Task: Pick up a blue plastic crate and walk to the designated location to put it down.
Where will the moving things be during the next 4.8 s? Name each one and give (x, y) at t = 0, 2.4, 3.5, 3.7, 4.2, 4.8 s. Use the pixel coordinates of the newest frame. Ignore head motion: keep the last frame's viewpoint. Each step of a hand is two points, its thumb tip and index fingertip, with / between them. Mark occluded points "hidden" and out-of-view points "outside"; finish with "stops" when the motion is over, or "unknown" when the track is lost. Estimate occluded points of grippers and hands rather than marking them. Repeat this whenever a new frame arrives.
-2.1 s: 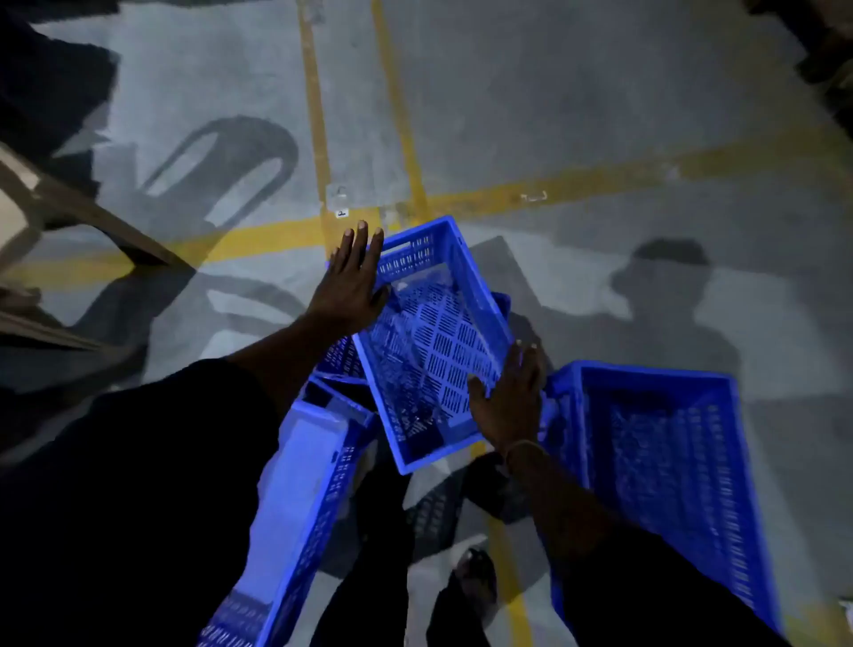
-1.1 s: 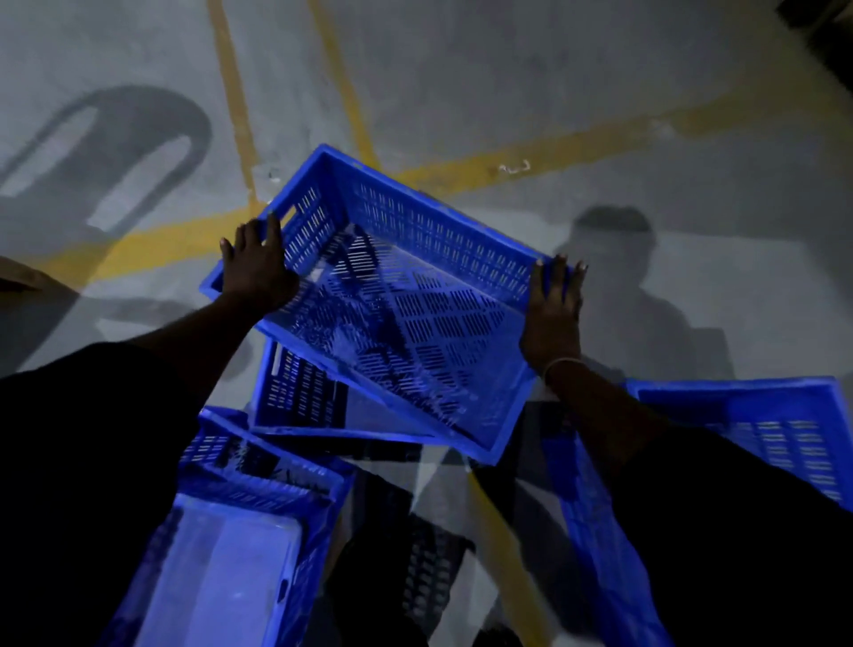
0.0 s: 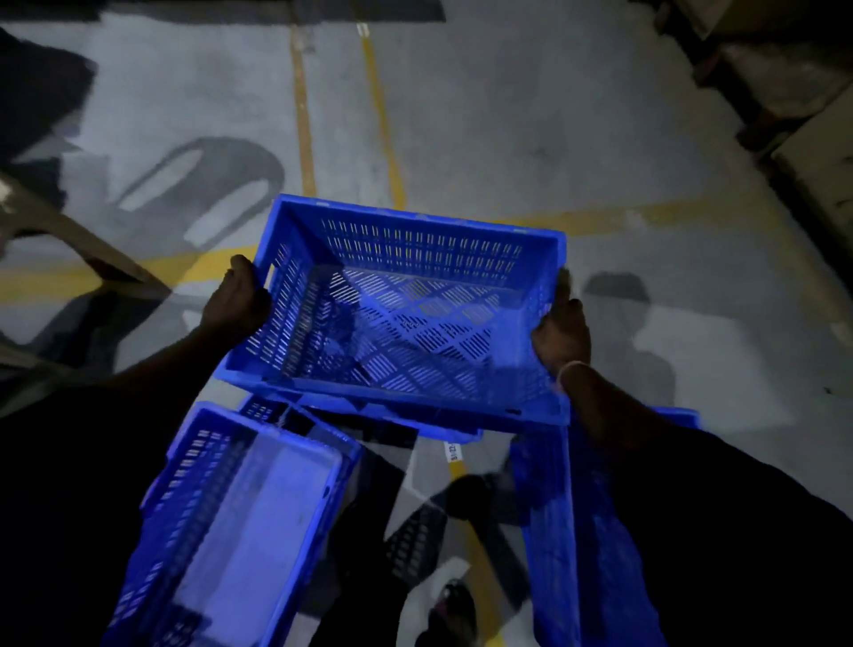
right hand: (541, 324)/(568, 271) outside unknown

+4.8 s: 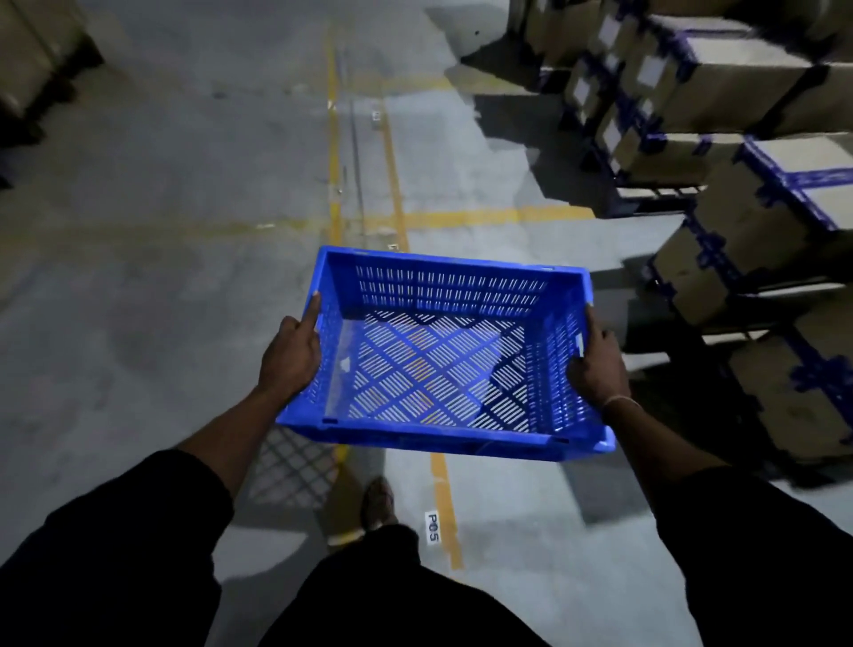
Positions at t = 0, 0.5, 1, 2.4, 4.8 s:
blue plastic crate: (449, 355) (425, 219) (426, 123) (401, 5) (397, 108)
left hand: (315, 332)/(313, 293) (316, 190)/(313, 156) (340, 103)/(331, 72) outside (365, 100)/(361, 95)
right hand: (578, 361)/(589, 307) (529, 213)/(538, 166) (514, 102)/(516, 68) outside (429, 101)/(432, 87)

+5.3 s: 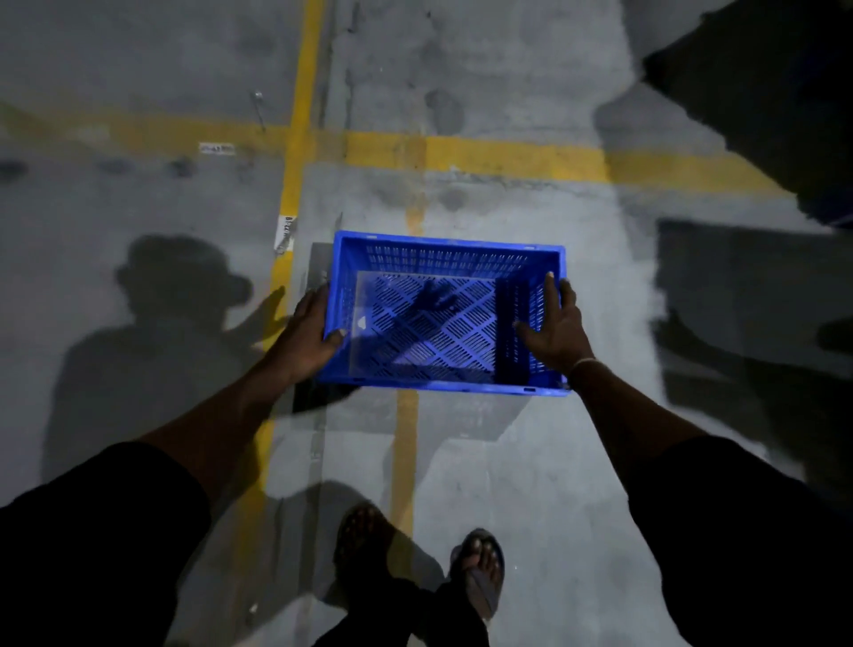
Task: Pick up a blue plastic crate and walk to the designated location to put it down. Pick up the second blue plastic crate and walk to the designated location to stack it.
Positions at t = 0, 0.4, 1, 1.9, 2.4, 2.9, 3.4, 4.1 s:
left hand: (342, 330)/(325, 286) (245, 366)/(202, 291) unknown
right hand: (513, 326)/(551, 281) (483, 285)/(537, 198) unknown

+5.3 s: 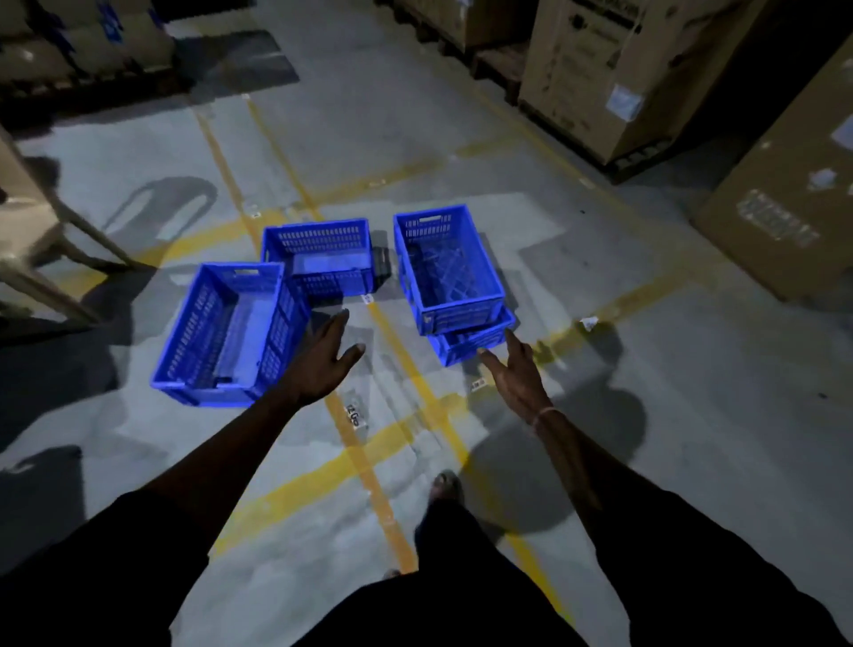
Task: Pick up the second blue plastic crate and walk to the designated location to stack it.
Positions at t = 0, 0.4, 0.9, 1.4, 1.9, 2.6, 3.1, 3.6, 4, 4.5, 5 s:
blue plastic crate: (446, 267) (446, 267) (446, 267) (446, 267) (446, 264) (452, 269) (474, 260) (504, 283) (528, 356) (548, 505) outside
left hand: (362, 339)/(345, 307) (379, 246)/(369, 222) (410, 189)/(413, 169) (422, 176)/(434, 163) (430, 218)/(438, 203) (438, 215)/(453, 201) (459, 195)/(477, 182) (498, 201)/(525, 189) (540, 251)/(578, 245) (609, 376)/(666, 386) (807, 620)/outside
right hand: (480, 345)/(505, 323) (470, 274)/(493, 267) (480, 232)/(501, 235) (465, 226)/(489, 240) (457, 286)/(483, 292) (464, 302)/(492, 298) (483, 302)/(517, 298) (507, 343)/(547, 348) (506, 440)/(553, 464) (467, 639)/outside outside

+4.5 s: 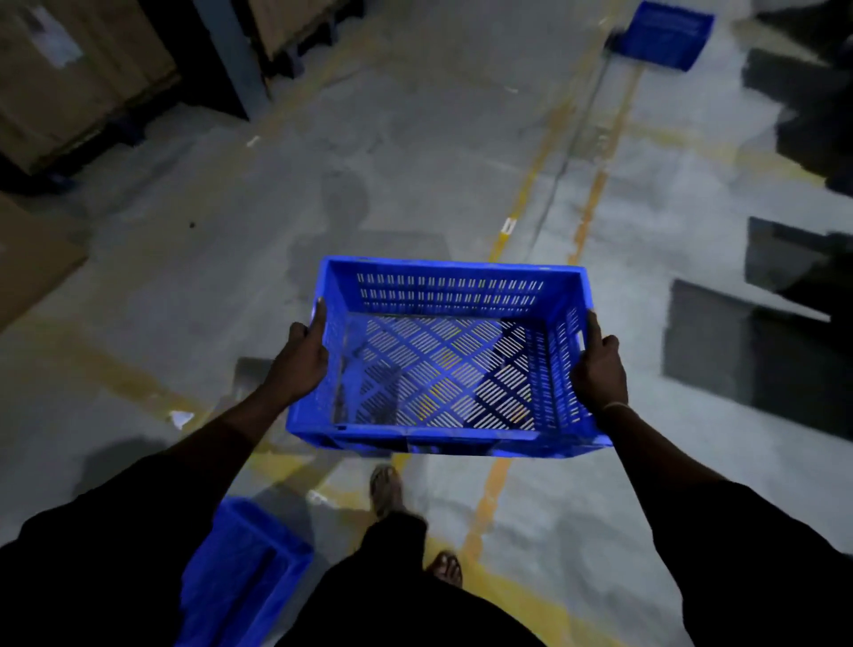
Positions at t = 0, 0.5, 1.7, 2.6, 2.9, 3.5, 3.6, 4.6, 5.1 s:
blue plastic crate: (450, 358) (525, 247) (652, 51) outside outside outside outside outside outside
left hand: (319, 349)/(314, 300) (425, 205)/(433, 166) (586, 15)/outside outside outside outside outside outside outside
right hand: (582, 363)/(593, 315) (639, 265)/(661, 228) (739, 53)/(759, 28) outside outside outside outside outside unknown

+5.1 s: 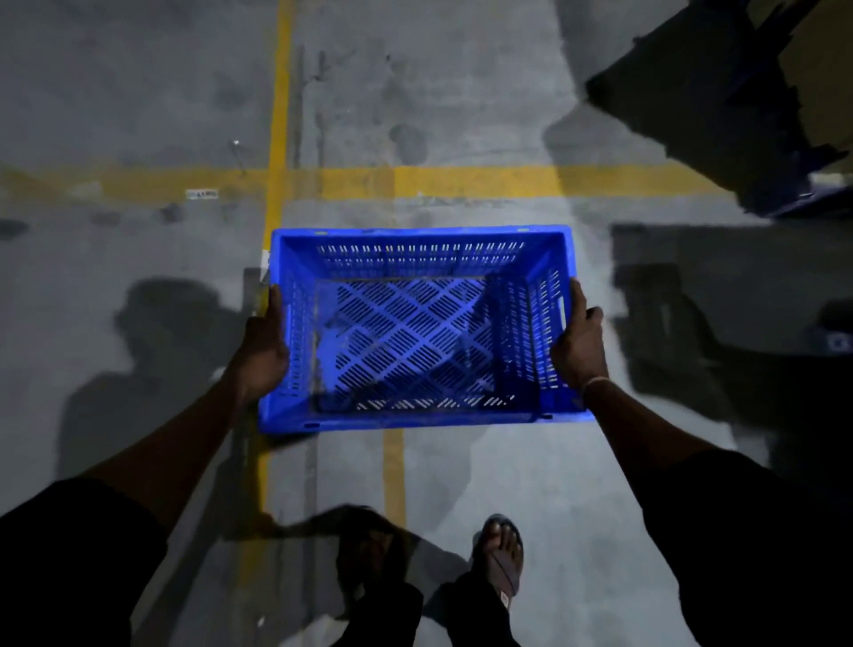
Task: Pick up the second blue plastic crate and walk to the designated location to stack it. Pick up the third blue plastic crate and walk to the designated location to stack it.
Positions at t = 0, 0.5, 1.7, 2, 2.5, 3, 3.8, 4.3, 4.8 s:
blue plastic crate: (424, 330) (416, 304) (414, 311) stops
left hand: (277, 345)/(271, 290) (286, 320)/(278, 271) (292, 326)/(279, 284) (280, 335)/(263, 283) (286, 362)/(272, 303) (181, 503)/(174, 398) unknown

